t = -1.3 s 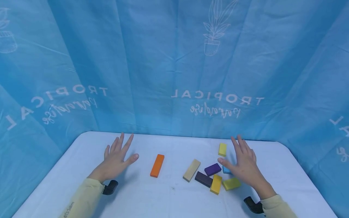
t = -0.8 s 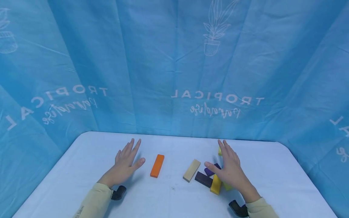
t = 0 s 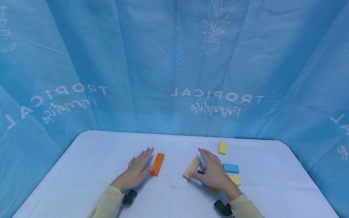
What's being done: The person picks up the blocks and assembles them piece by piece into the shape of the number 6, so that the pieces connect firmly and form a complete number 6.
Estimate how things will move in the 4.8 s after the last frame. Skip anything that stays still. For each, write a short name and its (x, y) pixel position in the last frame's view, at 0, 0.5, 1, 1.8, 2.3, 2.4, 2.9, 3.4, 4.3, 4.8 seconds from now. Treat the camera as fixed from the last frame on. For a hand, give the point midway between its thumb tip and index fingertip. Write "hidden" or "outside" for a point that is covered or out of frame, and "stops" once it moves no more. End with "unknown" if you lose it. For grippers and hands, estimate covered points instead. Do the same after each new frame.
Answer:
natural wood rectangular block: (192, 168) (192, 168) (191, 169) (190, 167) (188, 163) (187, 162) (184, 158) (181, 153) (175, 147) (171, 145)
right hand: (190, 160) (188, 163) (187, 167) (186, 165) (185, 161) (184, 160) (181, 155) (178, 151) (171, 146) (167, 143)

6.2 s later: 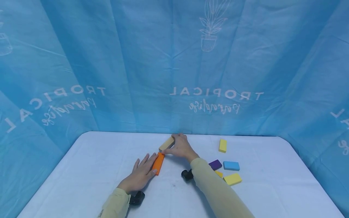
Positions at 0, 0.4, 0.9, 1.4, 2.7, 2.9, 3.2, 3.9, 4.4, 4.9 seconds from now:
right hand: (164, 143) (164, 143) (164, 143) (164, 143) (165, 142) (165, 140) (168, 139) (175, 142) (185, 151) (195, 162)

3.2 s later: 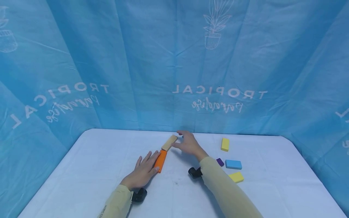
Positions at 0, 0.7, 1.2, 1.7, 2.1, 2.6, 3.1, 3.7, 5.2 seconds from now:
dark brown rectangular block: hidden (206, 174) (206, 174) (206, 174) (206, 174) (206, 174) (206, 174) (206, 175) (197, 175)
right hand: (170, 137) (177, 140) (187, 149) (197, 160) (202, 170) (203, 173) (201, 175) (200, 175) (191, 174)

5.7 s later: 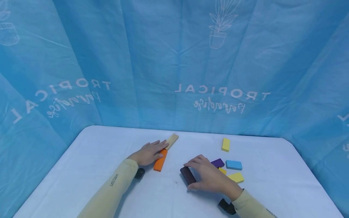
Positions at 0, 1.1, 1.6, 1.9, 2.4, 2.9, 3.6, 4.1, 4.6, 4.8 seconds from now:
dark brown rectangular block: (188, 176) (170, 180) (163, 180) (161, 180) (160, 179) stops
right hand: (181, 175) (163, 179) (156, 180) (155, 181) (154, 180) (153, 179) (152, 179) (151, 179) (154, 179) (155, 179)

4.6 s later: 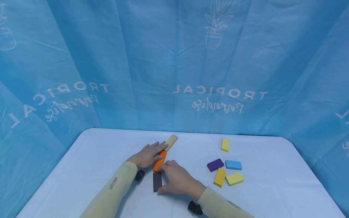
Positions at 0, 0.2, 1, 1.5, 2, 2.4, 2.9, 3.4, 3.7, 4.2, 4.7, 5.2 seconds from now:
right hand: (154, 180) (154, 181) (154, 181) (159, 178) (171, 176) (184, 175) (200, 174) (212, 173) (214, 173) (214, 174) stops

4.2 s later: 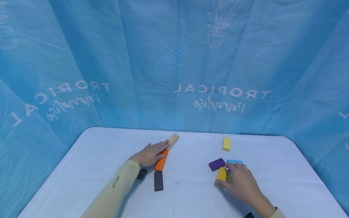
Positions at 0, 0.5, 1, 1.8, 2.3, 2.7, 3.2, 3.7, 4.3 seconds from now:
golden yellow rectangular block: (221, 175) (221, 175) (222, 175) (215, 175) (208, 177) (201, 180) (192, 186) (184, 192) (175, 199)
right hand: (216, 174) (215, 176) (216, 175) (208, 175) (200, 178) (194, 180) (186, 185) (177, 192) (168, 198)

